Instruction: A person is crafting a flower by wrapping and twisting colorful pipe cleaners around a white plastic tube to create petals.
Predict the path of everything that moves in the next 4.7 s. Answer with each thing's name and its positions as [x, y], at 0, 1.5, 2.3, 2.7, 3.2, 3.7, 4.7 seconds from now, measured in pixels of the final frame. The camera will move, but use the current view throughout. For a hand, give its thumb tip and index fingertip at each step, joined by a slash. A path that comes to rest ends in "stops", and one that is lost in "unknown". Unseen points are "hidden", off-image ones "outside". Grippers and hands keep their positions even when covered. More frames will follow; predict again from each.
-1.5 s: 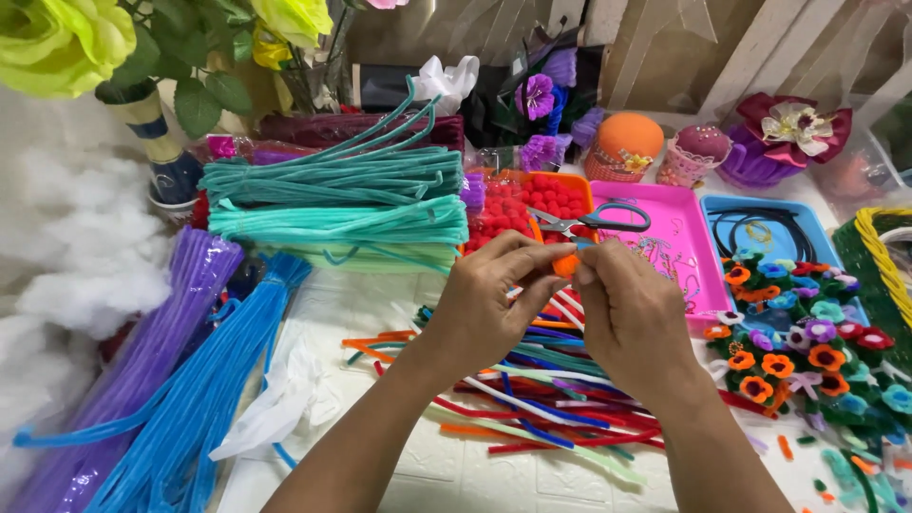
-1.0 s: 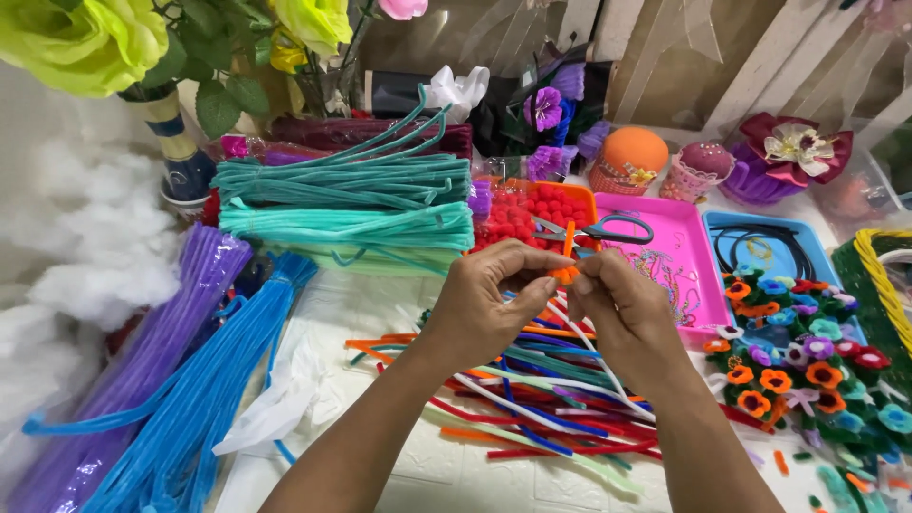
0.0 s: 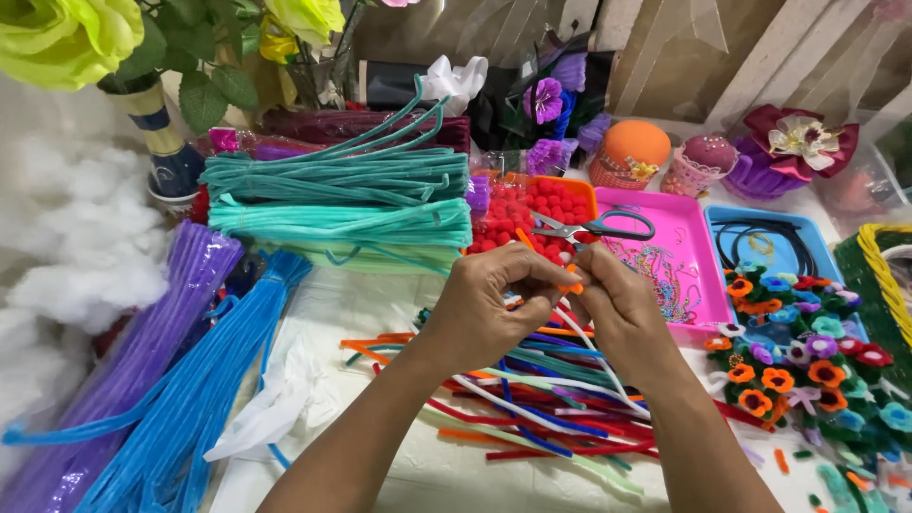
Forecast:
orange pipe cleaner flower: [571, 284] [567, 280] [554, 262] [562, 265] [563, 273] [569, 289] [554, 274]
left hand: [554, 294]/[572, 274] [571, 277]/[568, 264] [550, 254]/[558, 238] [558, 267]/[557, 253] [551, 272]/[562, 251] [566, 293]/[579, 282] [551, 259]/[552, 256]
right hand: [581, 283]/[562, 289] [589, 275]/[579, 280] [572, 274]/[564, 271] [582, 271]/[572, 272] [582, 274]/[569, 274] [584, 283]/[583, 295] [572, 268]/[566, 274]

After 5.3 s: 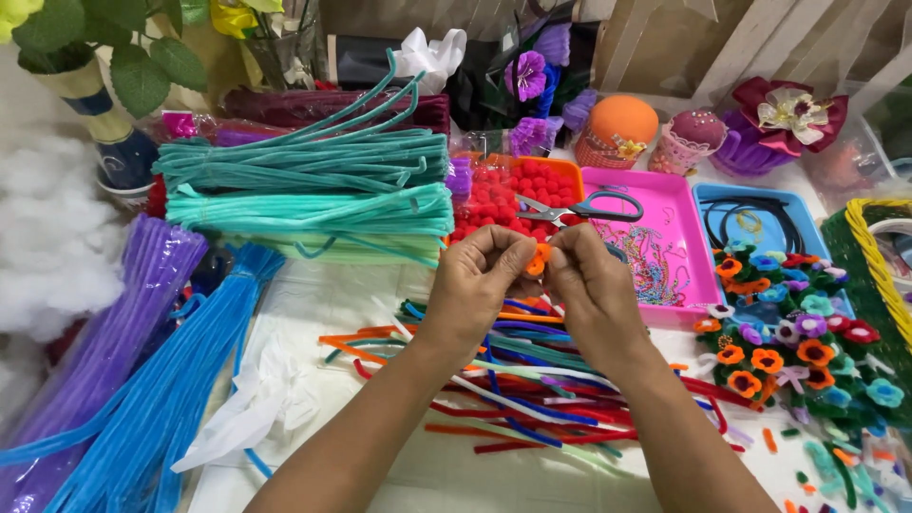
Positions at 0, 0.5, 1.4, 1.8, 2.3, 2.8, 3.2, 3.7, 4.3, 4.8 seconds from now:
orange pipe cleaner flower: [537, 259] [543, 269] [545, 294] [543, 305] [540, 287] [537, 269] [531, 265] [538, 256] [532, 262] [524, 252]
left hand: [532, 240]/[532, 253] [538, 251]/[542, 252] [541, 298]/[545, 285] [539, 294]/[546, 291] [544, 291]/[545, 285] [530, 246]/[523, 261] [526, 245]/[529, 250] [536, 245]/[537, 249] [530, 249]/[532, 247] [515, 234]/[517, 242]
right hand: [558, 255]/[544, 260] [563, 269]/[550, 274] [563, 287]/[539, 306] [558, 292]/[542, 312] [571, 296]/[559, 294] [560, 269]/[549, 275] [549, 266]/[543, 269] [546, 264]/[545, 263] [543, 266]/[547, 269] [528, 266]/[530, 278]

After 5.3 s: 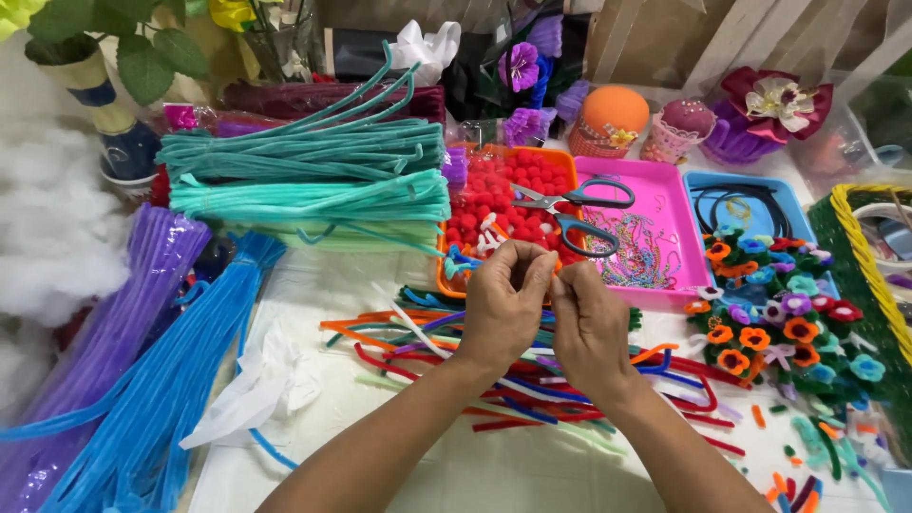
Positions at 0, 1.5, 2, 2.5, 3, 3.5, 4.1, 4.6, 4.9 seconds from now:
orange pipe cleaner flower: [556, 276] [514, 354] [517, 357] [518, 363] [518, 353] [526, 345] [514, 354] [512, 350] [513, 360]
left hand: [549, 250]/[553, 266] [511, 347]/[511, 350] [510, 344]/[512, 349] [515, 354]/[514, 354] [508, 360]/[515, 340] [508, 350]/[511, 334] [510, 358]/[513, 346] [509, 346]/[513, 341] [508, 347]/[507, 353]
right hand: [562, 280]/[553, 298] [523, 351]/[542, 366] [533, 354]/[547, 370] [538, 353]/[539, 365] [528, 347]/[538, 364] [542, 339]/[547, 351] [531, 350]/[535, 361] [520, 346]/[530, 361] [531, 358]/[535, 365]

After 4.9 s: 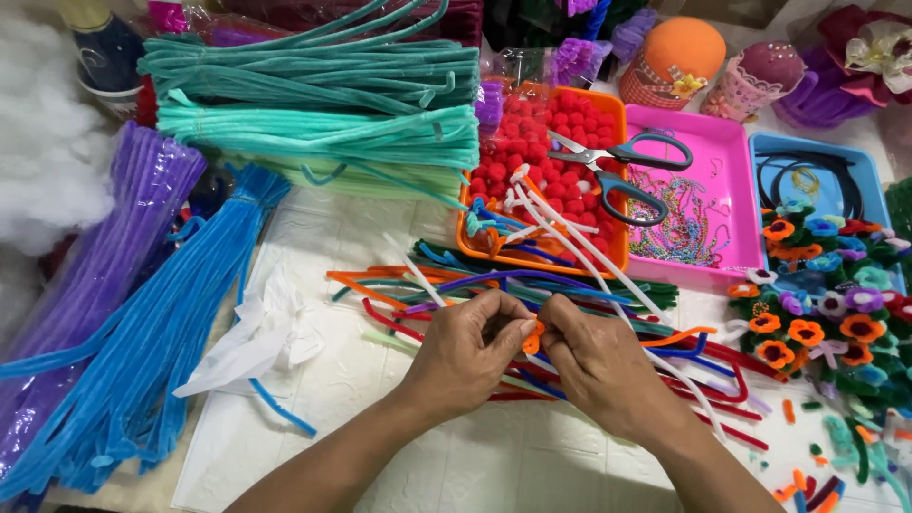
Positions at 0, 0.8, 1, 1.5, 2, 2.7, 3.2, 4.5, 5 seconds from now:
orange pipe cleaner flower: [533, 336] [527, 315] [528, 317] [524, 321] [540, 322] [535, 324] [554, 287] [536, 302] [534, 288]
left hand: [530, 324]/[527, 329] [516, 306]/[519, 300] [526, 305]/[535, 301] [523, 305]/[531, 307] [529, 319]/[556, 306] [535, 340]/[555, 308] [502, 295]/[513, 253] [501, 313]/[509, 285] [466, 286]/[473, 282]
right hand: [552, 335]/[555, 343] [545, 315]/[554, 338] [553, 314]/[546, 338] [539, 326]/[536, 354] [548, 316]/[515, 322] [546, 318]/[523, 333] [565, 294]/[542, 311] [552, 320]/[523, 328] [552, 295]/[536, 315]

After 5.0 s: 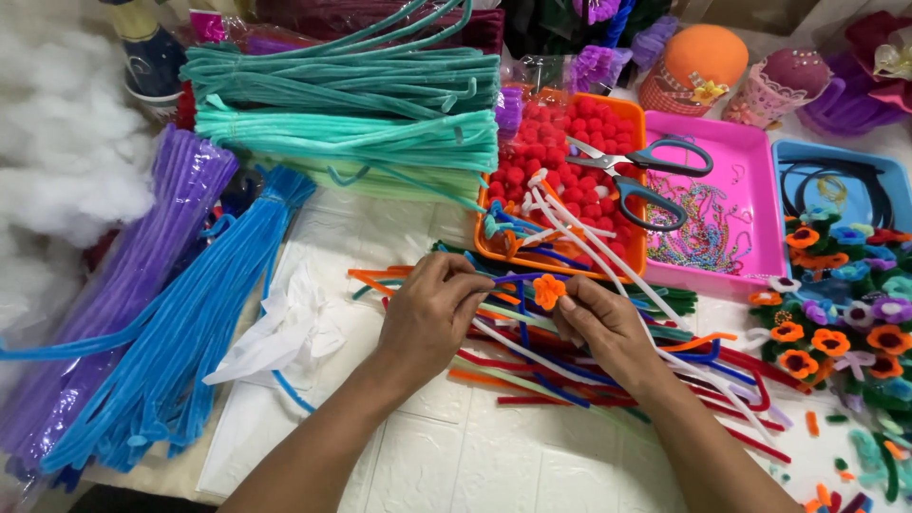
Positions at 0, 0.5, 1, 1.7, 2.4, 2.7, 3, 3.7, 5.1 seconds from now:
orange pipe cleaner flower: [549, 292] [542, 294] [584, 271] [527, 334] [547, 294] [619, 253] [658, 232] [532, 369] [524, 309]
left hand: [481, 288]/[488, 285] [464, 294]/[462, 291] [498, 298]/[485, 291] [497, 328]/[491, 312] [516, 378]/[511, 376] [519, 365]/[517, 363] [496, 314]/[499, 314] [526, 333]/[525, 330] [518, 322]/[518, 281]
right hand: [566, 299]/[550, 319] [565, 300]/[550, 314] [588, 287]/[566, 296] [547, 331]/[537, 351] [562, 302]/[548, 318] [630, 269]/[609, 278] [668, 252]/[645, 258] [561, 365]/[554, 377] [546, 312]/[535, 339]

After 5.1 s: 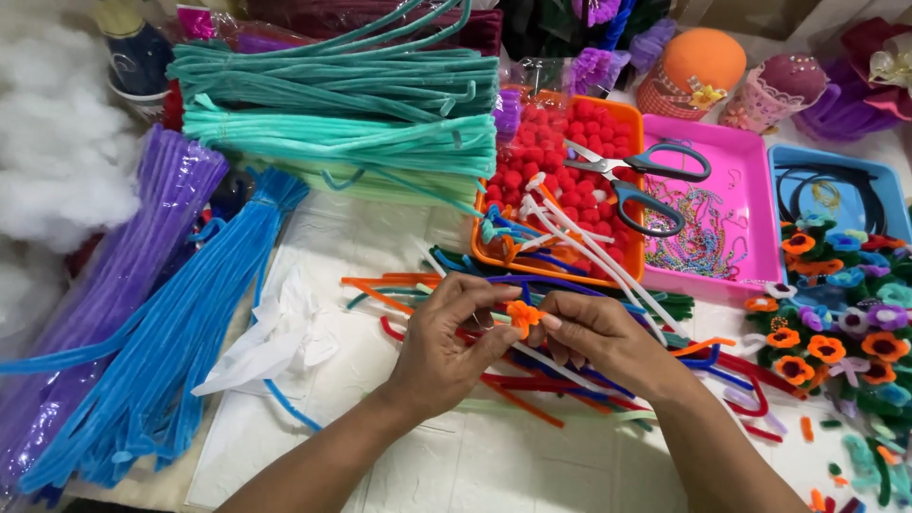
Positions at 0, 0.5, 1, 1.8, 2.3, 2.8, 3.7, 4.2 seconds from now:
orange pipe cleaner flower: [523, 316] [515, 317] [493, 308] [503, 315] [503, 320] [448, 263] stops
white pipe cleaner with knotted tip: [587, 242] [587, 242] [587, 242] [587, 242] [587, 242] [587, 242] [584, 225] [602, 222]
left hand: [517, 331]/[517, 288] [511, 323]/[506, 315] [485, 310]/[486, 312] [497, 316]/[498, 316] [499, 322]/[511, 312] [438, 262]/[453, 257] [433, 263]/[447, 256] [432, 262]/[441, 256]
right hand: [545, 318]/[533, 346] [549, 315]/[539, 336] [612, 293]/[593, 307] [557, 324]/[549, 315] [573, 319]/[569, 324] [608, 305]/[603, 303] [625, 265]/[625, 265] [664, 267]/[652, 269]

